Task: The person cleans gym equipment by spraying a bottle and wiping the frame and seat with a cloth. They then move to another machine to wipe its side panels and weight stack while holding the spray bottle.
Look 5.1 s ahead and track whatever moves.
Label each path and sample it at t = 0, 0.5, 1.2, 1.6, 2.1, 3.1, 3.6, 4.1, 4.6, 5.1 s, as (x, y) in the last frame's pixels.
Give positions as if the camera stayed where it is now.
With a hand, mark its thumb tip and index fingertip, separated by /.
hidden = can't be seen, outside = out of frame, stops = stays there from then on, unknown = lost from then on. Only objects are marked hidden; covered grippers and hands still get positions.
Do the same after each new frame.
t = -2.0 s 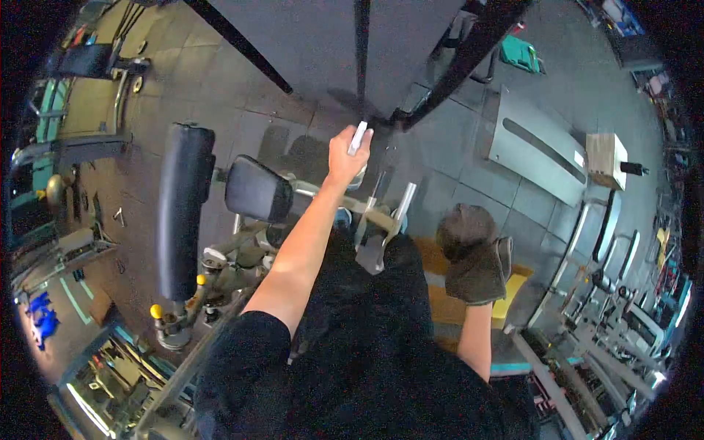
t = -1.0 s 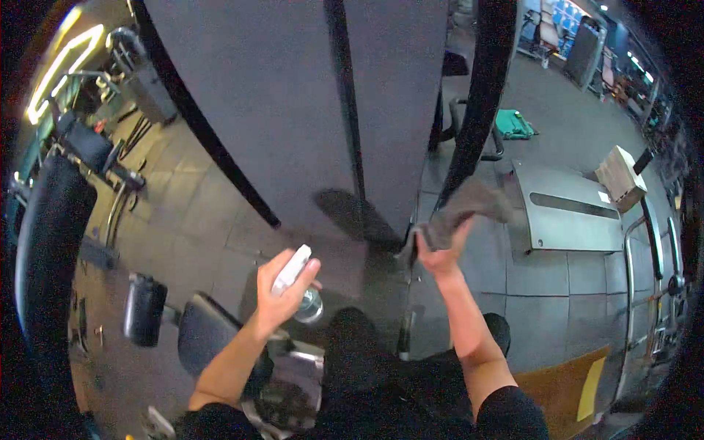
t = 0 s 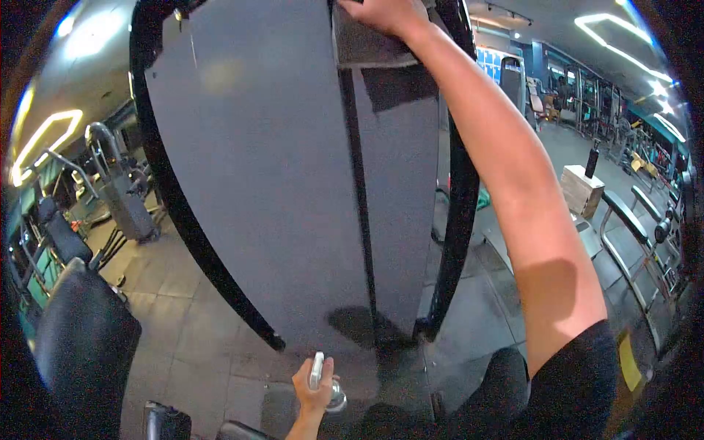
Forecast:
clear spray bottle with white trigger: (328, 385) (333, 387) (329, 387) (330, 388) (333, 389) (335, 388) (336, 389) (341, 390) (344, 389) (335, 391)
dark gray cleaning cloth: (376, 38) (385, 301) (401, 252) (398, 251) (393, 250) (413, 257) (407, 96) (397, 241) (397, 330) (412, 257)
right hand: outside (372, 267)/(386, 244) (380, 269)/(381, 244) unknown

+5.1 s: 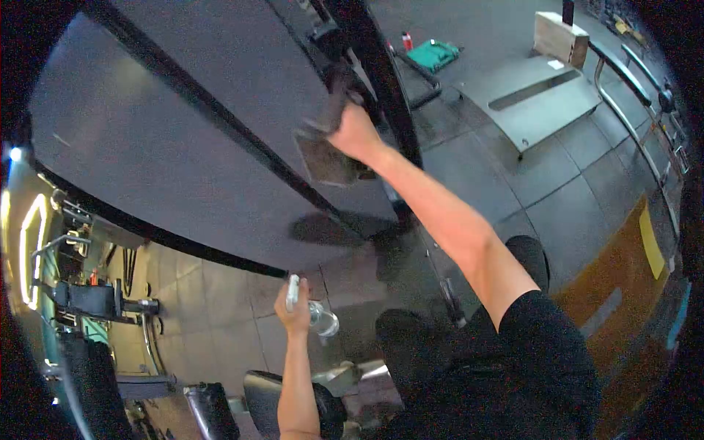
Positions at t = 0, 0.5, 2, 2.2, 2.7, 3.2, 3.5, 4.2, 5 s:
clear spray bottle with white trigger: (312, 311) (310, 313) hidden (290, 306) (293, 306) (291, 307) stops
dark gray cleaning cloth: (333, 137) (243, 43) hidden (223, 179) (345, 215) (180, 128) (135, 137) (322, 238) (291, 202)
right hand: (318, 131)/(329, 112) (213, 15)/outside unknown

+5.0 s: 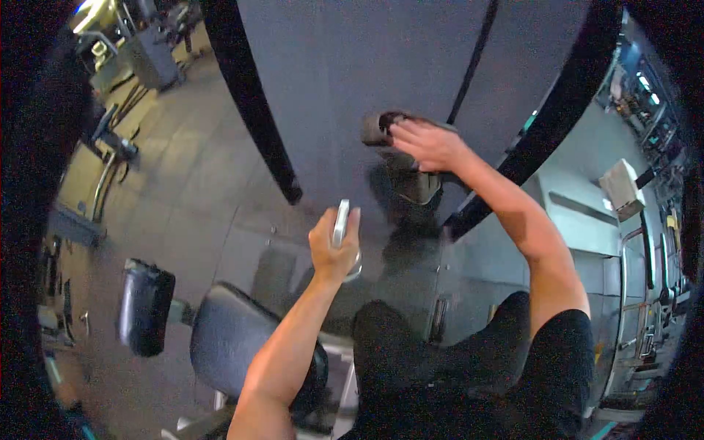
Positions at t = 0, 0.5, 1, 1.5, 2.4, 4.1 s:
clear spray bottle with white trigger: (345, 242) (345, 242) (345, 242) (345, 243) (346, 247) (352, 256)
dark gray cleaning cloth: (405, 145) (402, 167) (399, 186) (397, 201) hidden (550, 120)

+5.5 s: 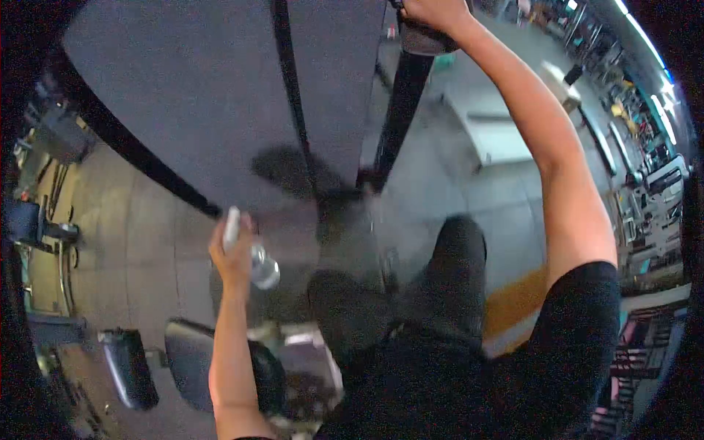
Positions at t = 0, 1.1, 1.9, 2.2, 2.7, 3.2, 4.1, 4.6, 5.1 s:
dark gray cleaning cloth: (426, 35) (387, 153) outside (426, 34) (398, 132) (371, 171) (366, 188) (363, 182) (366, 176)
right hand: (405, 8)/outside (384, 158)/(384, 151) unknown

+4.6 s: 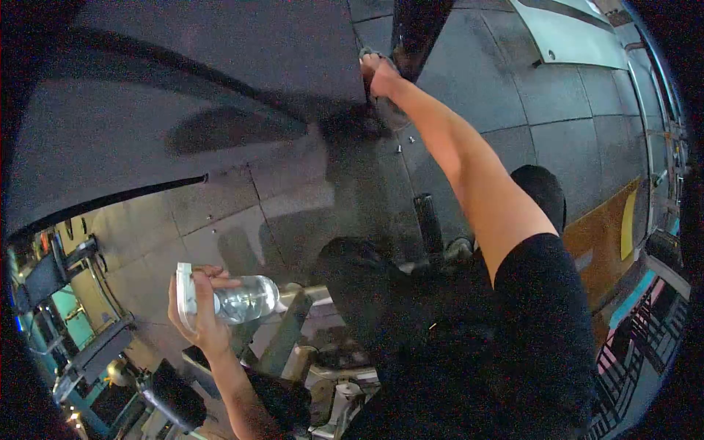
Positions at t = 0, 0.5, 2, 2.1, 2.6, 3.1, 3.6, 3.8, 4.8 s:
clear spray bottle with white trigger: (233, 298) (230, 300) (232, 305) (232, 307) (231, 310) (232, 311) (234, 311) stops
dark gray cleaning cloth: (381, 88) (383, 79) (393, 109) (412, 140) outside (448, 16) hidden hidden outside
left hand: (194, 272)/(206, 271) (195, 274)/(206, 273) (206, 266)/(209, 253) (207, 269)/(212, 256) (207, 272)/(211, 258) (207, 270)/(214, 263) (207, 271)/(215, 267) (206, 278)/(215, 274) (215, 275)/(220, 267)
right hand: (363, 72)/(356, 64) (367, 78)/(363, 68) (396, 103)/(400, 91) (415, 109)/(426, 98) outside (421, 47)/(416, 35) unknown

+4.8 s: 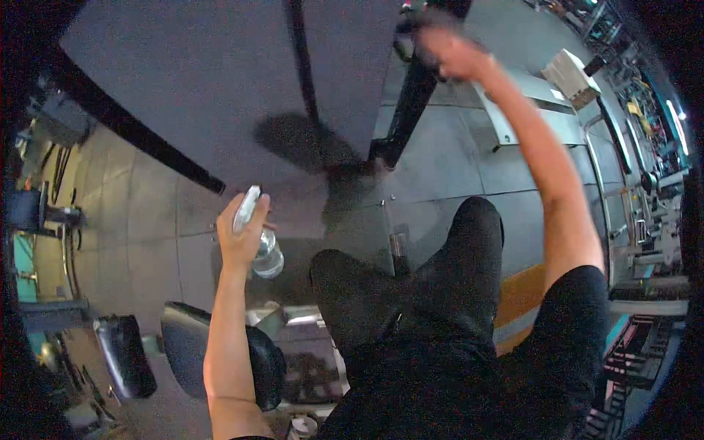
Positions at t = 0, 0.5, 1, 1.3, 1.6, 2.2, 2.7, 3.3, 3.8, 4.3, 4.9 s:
clear spray bottle with white trigger: (261, 241) (262, 242) (262, 249) (283, 242) (462, 237) hidden hidden hidden hidden outside outside
dark gray cleaning cloth: (431, 42) (424, 47) (420, 179) (581, 172) (642, 272) hidden hidden (630, 69) (576, 22) outside outside
left hand: (267, 197)/(265, 202) (263, 198)/(261, 203) (261, 203)/(256, 207) (286, 205)/(274, 209) (464, 173)/(446, 181) unknown
right hand: (436, 62)/(418, 39) (432, 28)/(428, 2) (425, 161)/(420, 148) (586, 186)/(583, 176) (654, 286)/(653, 274) unknown

